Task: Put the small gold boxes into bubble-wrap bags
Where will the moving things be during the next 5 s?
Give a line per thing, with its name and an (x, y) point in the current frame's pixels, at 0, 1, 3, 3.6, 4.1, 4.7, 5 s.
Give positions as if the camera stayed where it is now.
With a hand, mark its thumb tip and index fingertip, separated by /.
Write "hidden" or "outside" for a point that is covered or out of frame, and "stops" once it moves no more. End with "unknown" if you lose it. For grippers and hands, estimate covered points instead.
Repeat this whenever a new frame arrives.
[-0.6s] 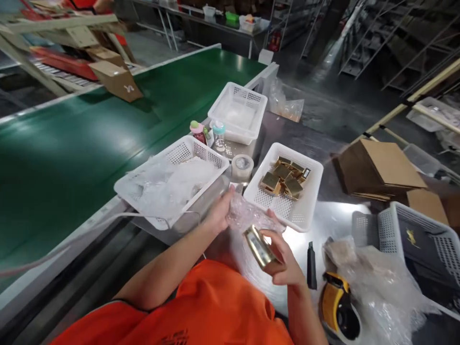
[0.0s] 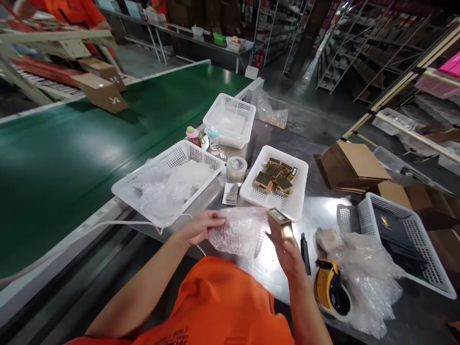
small gold box: (281, 228) (248, 248) hidden hidden (244, 235) (238, 239) (233, 238)
bubble-wrap bag: (239, 231) (233, 222) (246, 225) (238, 222) (251, 234) (247, 237) (241, 239)
left hand: (229, 220)/(227, 220) (249, 236)/(238, 242) (250, 232)/(249, 235) (254, 232)/(259, 223) (242, 227)/(241, 220) (232, 215)/(232, 220) (229, 212)/(229, 215)
right hand: (284, 241)/(279, 220) (257, 246)/(250, 243) (247, 227)/(243, 231) (246, 233)/(248, 239) (256, 227)/(263, 219) (270, 231)/(271, 224) (258, 238)/(261, 238)

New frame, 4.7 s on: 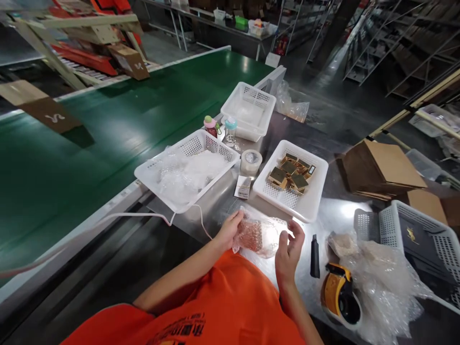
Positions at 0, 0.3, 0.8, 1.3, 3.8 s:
small gold box: (251, 235) (246, 233) (244, 236) (249, 237) (278, 227)
bubble-wrap bag: (260, 234) (254, 235) (252, 236) (253, 237) (276, 234)
left hand: (247, 210)/(245, 215) (244, 207)/(243, 210) (245, 209)/(242, 214) (251, 210)/(249, 216) (201, 189)/(195, 181)
right hand: (285, 231)/(286, 223) (272, 237)/(275, 237) (273, 234)/(280, 229) (250, 244)/(253, 238) (277, 233)/(278, 233)

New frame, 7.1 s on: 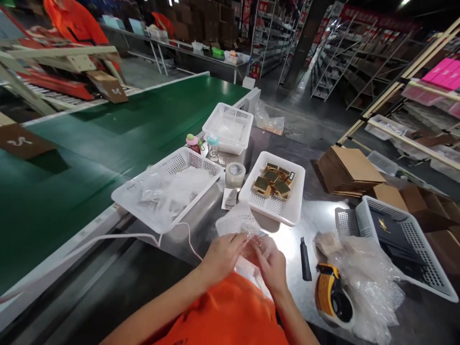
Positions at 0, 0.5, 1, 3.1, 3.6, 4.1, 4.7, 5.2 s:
small gold box: (257, 243) (241, 231) (249, 234) hidden hidden hidden hidden hidden
bubble-wrap bag: (257, 245) (243, 233) (250, 236) hidden hidden hidden hidden hidden
left hand: (242, 242)/(246, 245) (254, 251)/(259, 256) (260, 256)/(265, 257) unknown
right hand: (255, 243)/(254, 242) (247, 244)/(249, 250) (253, 244)/(245, 256) unknown

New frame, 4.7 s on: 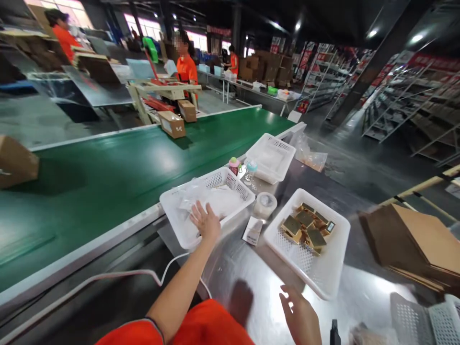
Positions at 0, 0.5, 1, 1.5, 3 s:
small gold box: (316, 240) (316, 237) (321, 243) (286, 294) (272, 312)
bubble-wrap bag: hidden (251, 228) (256, 231) (259, 280) (252, 273)
left hand: (214, 215)/(212, 207) (242, 224)/(241, 229) (258, 236)/(252, 233) (265, 317)/(260, 306) (263, 319)/(271, 319)
right hand: (283, 293)/(277, 290) (309, 249)/(314, 241) (321, 242)/(322, 239) (295, 301)/(280, 284) (271, 314)/(271, 319)

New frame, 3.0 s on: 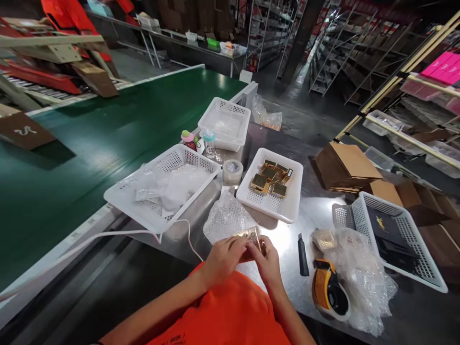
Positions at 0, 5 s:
small gold box: (249, 240) (290, 249)
bubble-wrap bag: (229, 221) (290, 261)
left hand: (243, 246)/(249, 244) (207, 218)/(208, 220)
right hand: (250, 242)/(252, 246) (281, 235)/(272, 239)

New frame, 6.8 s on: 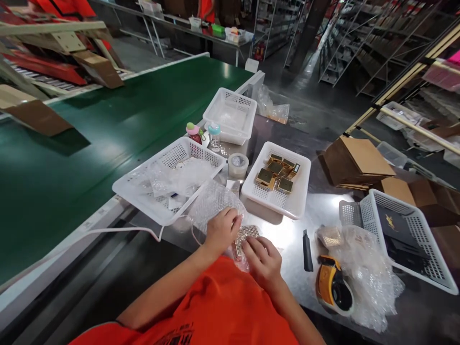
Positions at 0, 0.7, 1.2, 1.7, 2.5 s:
small gold box: (247, 240) (258, 239) (259, 237) (258, 229) (247, 213)
bubble-wrap bag: (244, 247) (258, 239) (260, 238) (259, 231) (249, 215)
bubble-wrap bag: (216, 206) (229, 208) (231, 208) (238, 207) (238, 206)
left hand: (239, 215)/(236, 225) (250, 232)/(249, 238) (249, 225)/(248, 229) (247, 226)/(249, 231) (252, 225)/(253, 229)
right hand: (249, 253)/(239, 243) (256, 239)/(255, 231) (250, 237)/(257, 227) (253, 232)/(258, 223) (249, 225)/(251, 221)

